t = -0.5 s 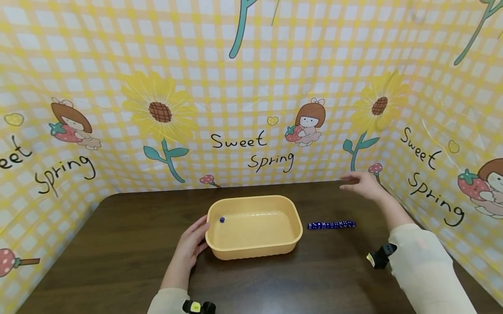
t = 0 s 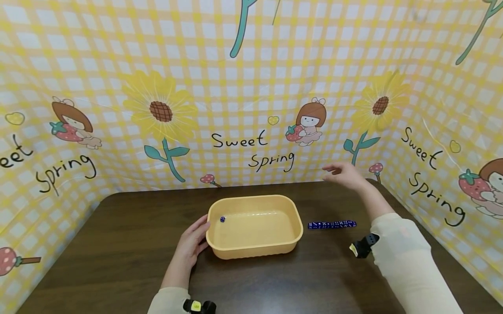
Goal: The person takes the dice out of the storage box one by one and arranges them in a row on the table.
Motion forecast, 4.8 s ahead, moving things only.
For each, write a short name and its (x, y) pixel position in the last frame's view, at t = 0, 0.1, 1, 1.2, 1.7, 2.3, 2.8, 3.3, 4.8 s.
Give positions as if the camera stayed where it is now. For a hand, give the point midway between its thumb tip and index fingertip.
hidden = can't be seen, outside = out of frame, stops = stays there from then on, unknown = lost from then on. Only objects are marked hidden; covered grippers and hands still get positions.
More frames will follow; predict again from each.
right hand: (313, 172) (307, 172) (255, 185) (244, 191) (223, 206) (217, 217) (216, 219) (214, 223) (220, 215)

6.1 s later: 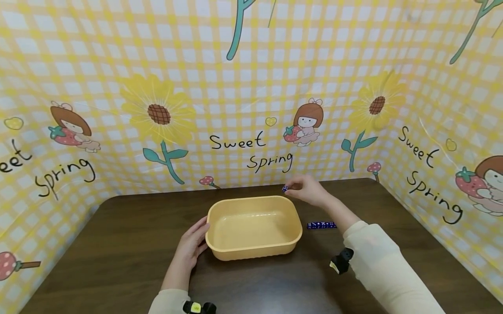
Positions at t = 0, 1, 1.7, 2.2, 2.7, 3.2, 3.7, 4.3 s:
small blue die with white pips: (284, 188) (346, 197) (361, 214) (361, 220) (358, 222) stops
right hand: (276, 191) (336, 198) (352, 215) (351, 220) (348, 221) stops

